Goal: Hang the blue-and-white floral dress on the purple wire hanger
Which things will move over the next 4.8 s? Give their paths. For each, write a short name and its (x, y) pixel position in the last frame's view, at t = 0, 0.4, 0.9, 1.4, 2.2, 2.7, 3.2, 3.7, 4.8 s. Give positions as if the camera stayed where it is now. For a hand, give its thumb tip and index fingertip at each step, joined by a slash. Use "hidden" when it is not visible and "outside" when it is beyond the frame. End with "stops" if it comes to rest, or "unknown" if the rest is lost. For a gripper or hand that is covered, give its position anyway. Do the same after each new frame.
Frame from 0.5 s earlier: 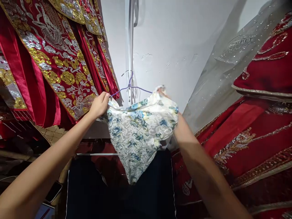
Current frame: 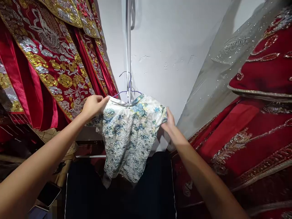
blue-and-white floral dress: (129, 133) (135, 127) (116, 159) (113, 158) (127, 133) (122, 132) (116, 133) (127, 123) (120, 116)
purple wire hanger: (129, 96) (131, 92) (114, 116) (102, 119) (125, 97) (123, 95) stops
left hand: (108, 99)/(103, 105) (111, 88)/(109, 79) (120, 103)/(126, 111) (94, 104)/(96, 105) (111, 117)/(111, 120) (115, 128)/(118, 128) (106, 132)/(110, 131) (124, 144)/(125, 143) unknown
right hand: (164, 103)/(155, 106) (167, 94)/(166, 97) (125, 189)/(113, 152) (142, 120)/(140, 126) (156, 103)/(154, 107) (126, 137)/(125, 140) (122, 136)/(123, 144) (123, 139)/(122, 145) (127, 104)/(125, 110)

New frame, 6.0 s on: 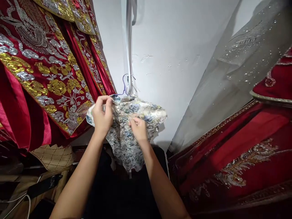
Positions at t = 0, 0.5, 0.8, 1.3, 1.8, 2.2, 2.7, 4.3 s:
blue-and-white floral dress: (127, 129) (121, 140) (123, 137) (133, 137) (138, 158) (134, 150) (127, 145) (133, 136)
purple wire hanger: (125, 96) (125, 96) (125, 96) (125, 96) (125, 96) (125, 96) (125, 96) (126, 105)
left hand: (114, 102)/(115, 103) (121, 114)/(121, 115) (82, 103)/(85, 106) (110, 137)/(109, 138) (138, 144)/(140, 143) (126, 152)/(125, 154) (107, 142)/(105, 143) (106, 107)/(106, 101)
right hand: (130, 122)/(130, 128) (123, 114)/(124, 120) (127, 128)/(128, 133) (130, 149)/(132, 153) (142, 136)/(131, 138) (135, 131)/(134, 126) (140, 117)/(142, 120) (153, 112)/(151, 110)

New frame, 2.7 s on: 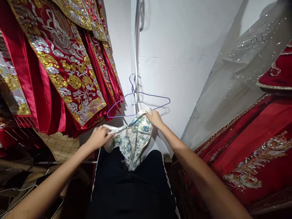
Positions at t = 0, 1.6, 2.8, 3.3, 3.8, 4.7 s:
blue-and-white floral dress: (132, 139) (139, 129) (123, 137) (132, 133) (132, 130) (136, 129)
left hand: (114, 134)/(112, 136) (115, 100)/(115, 96) (122, 107)/(124, 103) (121, 136)/(121, 132) unknown
right hand: (146, 113)/(148, 116) (159, 106)/(157, 105) (148, 121)/(151, 102) (151, 119)/(149, 103) (133, 139)/(134, 146) (144, 111)/(143, 116)

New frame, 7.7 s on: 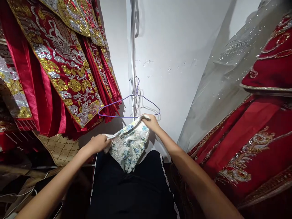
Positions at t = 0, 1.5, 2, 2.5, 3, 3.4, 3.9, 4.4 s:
blue-and-white floral dress: (130, 145) (140, 133) (141, 132) (138, 130) (144, 132) (113, 148) (130, 124) (139, 132)
purple wire hanger: (132, 103) (137, 99) (135, 98) (136, 99) (134, 96) (110, 121) (127, 88) (133, 102)
left hand: (111, 140)/(108, 145) (120, 102)/(122, 103) (117, 100)/(115, 99) (114, 105)/(114, 107) (131, 90)/(137, 99) (109, 118)/(108, 124) (118, 114)/(118, 108) (128, 129)/(126, 134)
right hand: (143, 119)/(140, 120) (166, 112)/(166, 109) unknown

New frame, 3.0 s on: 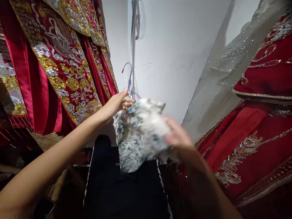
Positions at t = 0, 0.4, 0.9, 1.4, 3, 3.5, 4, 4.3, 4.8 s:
blue-and-white floral dress: (139, 133) (109, 148) (126, 125) (135, 133) (130, 133) (129, 128) (138, 132) (134, 144) (126, 146)
purple wire hanger: (129, 97) (106, 121) (124, 89) (129, 103) stops
left hand: (128, 91)/(134, 100) (105, 118)/(104, 124) (114, 115)/(115, 109) (124, 129)/(123, 135) (130, 114)/(133, 110) unknown
right hand: (167, 134)/(153, 124) (146, 122)/(144, 119) (160, 96)/(158, 100) (167, 124)/(168, 120) (133, 111)/(131, 116) (131, 133)/(130, 138) (137, 144)/(137, 151) (133, 132)/(129, 137) (134, 124)/(132, 120)

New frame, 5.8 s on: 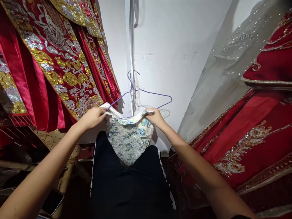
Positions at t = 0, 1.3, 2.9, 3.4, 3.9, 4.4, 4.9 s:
blue-and-white floral dress: (129, 137) (132, 124) (126, 126) (129, 127) (126, 124) (131, 123) (132, 122)
purple wire hanger: (136, 99) (129, 94) (143, 92) (134, 94) stops
left hand: (108, 115)/(109, 117) (109, 98)/(109, 99) (106, 105)/(111, 105) (114, 133)/(116, 132) (118, 139)/(120, 139) (131, 142)/(132, 140) (136, 136)/(135, 137)

